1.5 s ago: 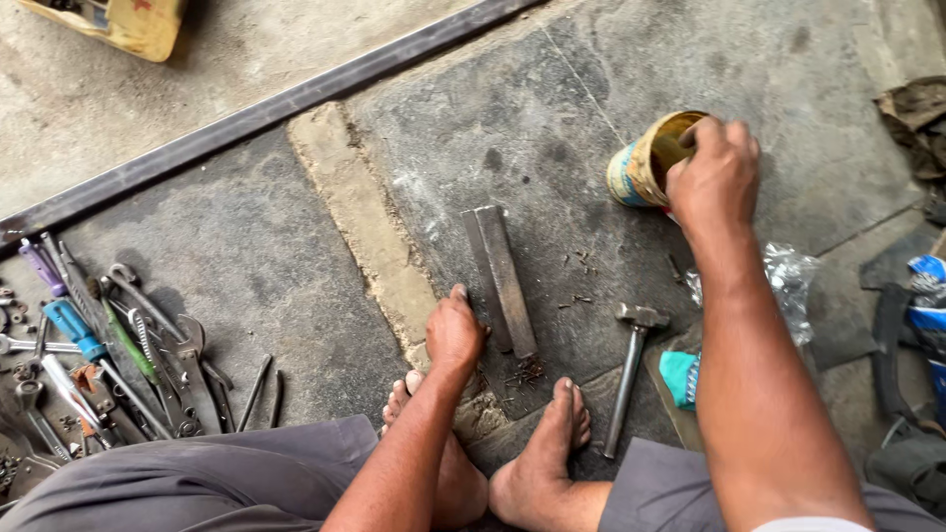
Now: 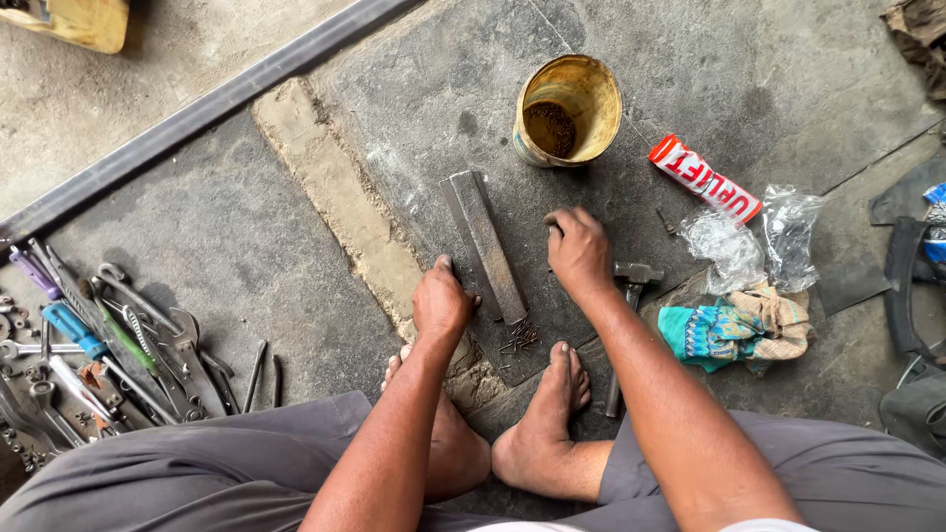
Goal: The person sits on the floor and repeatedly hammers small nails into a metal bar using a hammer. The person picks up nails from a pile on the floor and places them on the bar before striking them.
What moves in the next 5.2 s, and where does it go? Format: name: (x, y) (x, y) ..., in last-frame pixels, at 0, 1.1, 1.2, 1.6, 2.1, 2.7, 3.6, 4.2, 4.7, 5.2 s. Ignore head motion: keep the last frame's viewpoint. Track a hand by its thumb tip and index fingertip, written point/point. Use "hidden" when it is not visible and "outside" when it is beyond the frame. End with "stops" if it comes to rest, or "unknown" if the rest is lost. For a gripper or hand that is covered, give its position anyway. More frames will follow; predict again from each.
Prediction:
metal hammer: (625, 328) (625, 328) (625, 328) (625, 328) (625, 328) (625, 328) (631, 310) (532, 313) stops
small nail: hidden hidden hidden hidden hidden (518, 280) (499, 271) (495, 264) (494, 260) (495, 257)
left hand: (474, 296)/(453, 279) (476, 295)/(455, 278) (478, 297)/(453, 278) (474, 294)/(454, 276) (477, 296)/(458, 276) (508, 279)/(510, 277) (496, 275)/(486, 272) (492, 274)/(476, 268) (483, 268)/(479, 264) (478, 252)/(471, 244)
right hand: (554, 232)/(552, 223) (593, 245)/(592, 232) (586, 269)/(591, 257) (572, 260)/(575, 241) (560, 265)/(567, 260) (524, 273)/(527, 269) (619, 284)/(637, 288) (528, 312)/(547, 292) stops

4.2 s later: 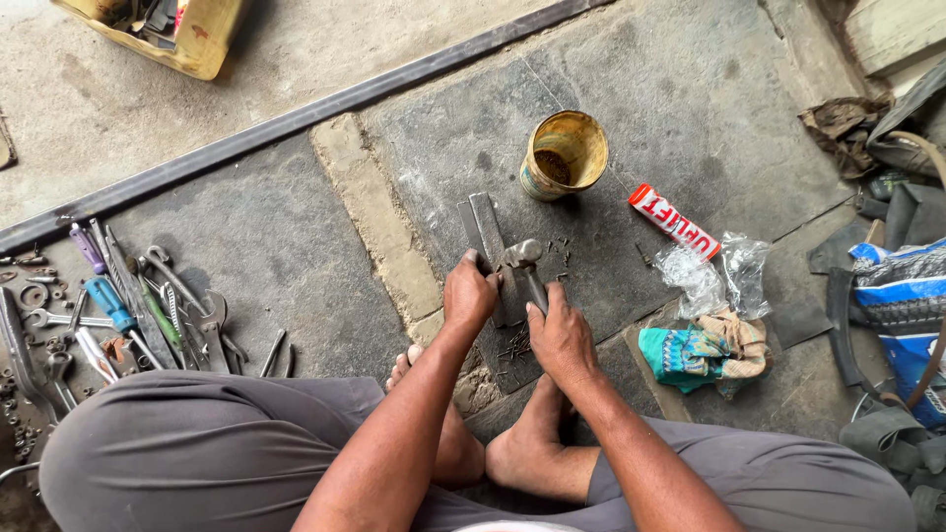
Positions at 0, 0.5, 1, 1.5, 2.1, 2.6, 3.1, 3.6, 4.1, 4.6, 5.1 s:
metal hammer: (538, 293) (539, 295) (539, 291) (543, 281) (534, 279) (518, 294) (526, 289) (549, 284) (522, 296) (593, 331) (599, 395)
left hand: (497, 275)/(483, 270) (489, 270)/(485, 267) (485, 259)/(477, 253) (468, 239)/(487, 254) (470, 240)/(487, 255) (470, 246)/(486, 259) (473, 243)/(483, 260) (481, 252)/(486, 257) (479, 250)/(487, 255) (500, 271)/(483, 267) (493, 274)/(493, 271)
right hand: (529, 305)/(546, 290) (532, 307)/(546, 296) (529, 305)/(545, 291) (532, 298)/(550, 277) (530, 295)/(542, 284) (520, 316)/(537, 298) (522, 305)/(543, 280) (538, 300)/(553, 291) (523, 312)/(539, 287) (575, 315)/(582, 323) (575, 304)/(586, 306)

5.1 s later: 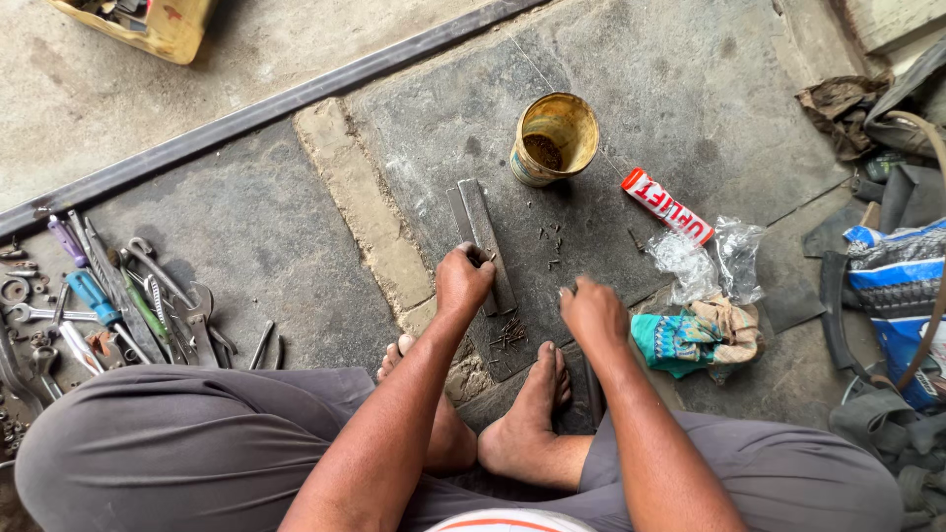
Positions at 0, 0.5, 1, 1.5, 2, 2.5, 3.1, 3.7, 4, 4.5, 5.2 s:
metal hammer: (596, 393) (596, 393) (596, 393) (596, 393) (596, 393) (596, 393) (596, 393) hidden hidden hidden (588, 319)
small nail: hidden hidden hidden hidden hidden (496, 238) (505, 259) hidden hidden hidden (486, 261)
left hand: (484, 268)/(484, 265) (489, 260)/(483, 256) (483, 256)/(480, 253) (471, 249)/(468, 238) (472, 247)/(469, 234) (490, 240)/(482, 227) (496, 260)/(490, 240) (506, 284)/(491, 263) (497, 281)/(490, 268) (479, 277)/(468, 268) (477, 267)/(466, 261)
right hand: (568, 297)/(580, 299) (534, 212)/(536, 199) (542, 200)/(551, 201) (508, 239)/(513, 233) (542, 179)/(552, 170) (503, 245)/(505, 233) (507, 255)/(508, 260) (514, 280)/(511, 286) (511, 270)/(510, 276) (523, 274)/(522, 264) (577, 310)/(591, 299)

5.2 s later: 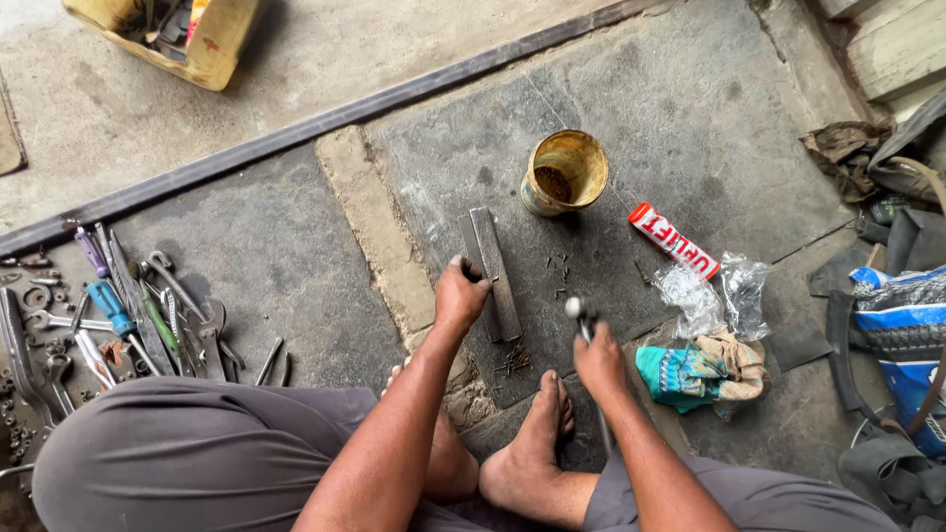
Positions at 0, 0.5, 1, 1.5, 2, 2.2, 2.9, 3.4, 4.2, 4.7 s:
metal hammer: (590, 346) (521, 301) (517, 307) (520, 305) (603, 364) (601, 368) (594, 352) (594, 352) (594, 352) hidden
small nail: (495, 278) (501, 276) hidden hidden hidden hidden (522, 273) hidden hidden hidden
left hand: (485, 282)/(475, 276) (493, 278)/(478, 270) (493, 279)/(478, 272) (494, 280)/(479, 273) (474, 277)/(472, 269) (472, 302)/(466, 303) (467, 308)/(465, 302) (467, 309)/(466, 306) (487, 275)/(482, 279) (485, 264)/(490, 259)
right hand: (579, 335)/(594, 325) (519, 304)/(532, 286) (516, 310)/(532, 292) (518, 308)/(535, 291) (575, 340)/(580, 347) (587, 366)/(604, 360) (513, 273)/(521, 277) (569, 221)/(575, 222) (577, 293)/(577, 280) (514, 279)/(516, 269)

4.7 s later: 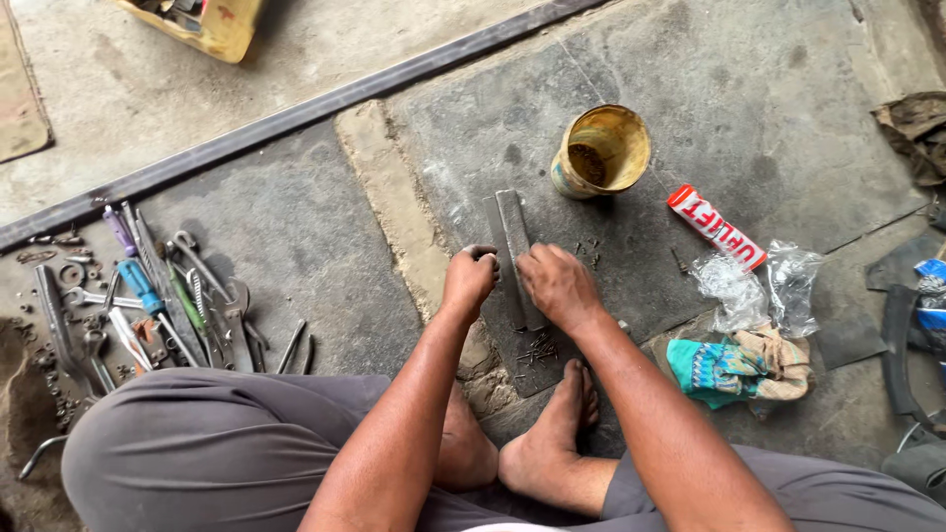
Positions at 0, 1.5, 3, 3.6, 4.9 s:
metal hammer: hidden (530, 315) (539, 288) (551, 315) (604, 360)
left hand: (491, 258)/(497, 252) (484, 254)/(496, 257) (482, 254)/(496, 256) (494, 266)/(495, 258) (481, 265)/(479, 261)
right hand: (521, 274)/(524, 264) (519, 307)/(538, 299) (533, 300)/(551, 283) (540, 303)/(557, 305) (511, 276)/(533, 268)

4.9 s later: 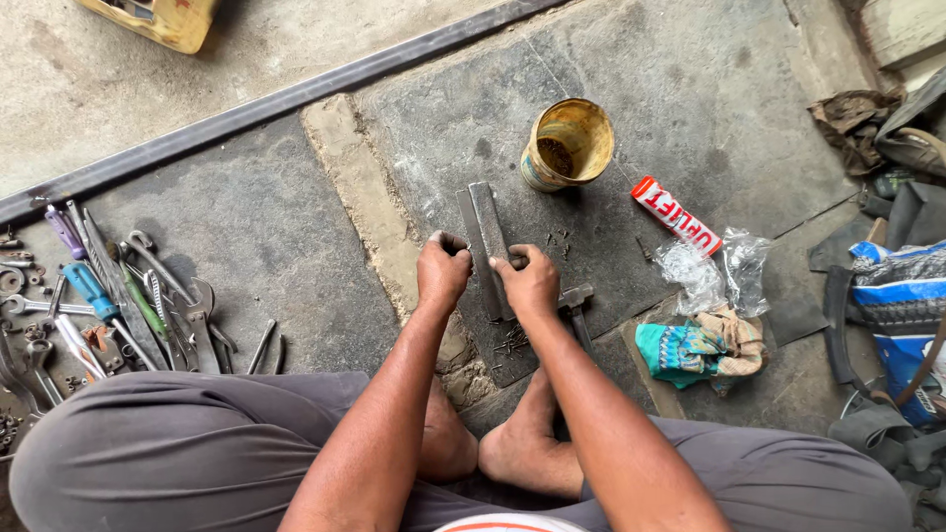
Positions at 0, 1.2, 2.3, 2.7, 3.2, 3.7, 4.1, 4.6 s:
metal hammer: (582, 334) (582, 334) (582, 334) (582, 334) (582, 334) (582, 334) (579, 332) (522, 293)
left hand: (462, 254)/(460, 249) (489, 247)/(480, 235) (488, 329)/(487, 323) (477, 261)/(470, 262) (483, 252)/(486, 261) (480, 252)/(485, 256) (470, 237)/(480, 250) (459, 230)/(478, 250)
right hand: (492, 263)/(513, 255) (513, 238)/(512, 221) (594, 171)/(598, 166) (549, 240)/(557, 223) (501, 259)/(511, 256) (510, 262)/(520, 255) (567, 340)/(589, 325) (520, 306)/(537, 282)

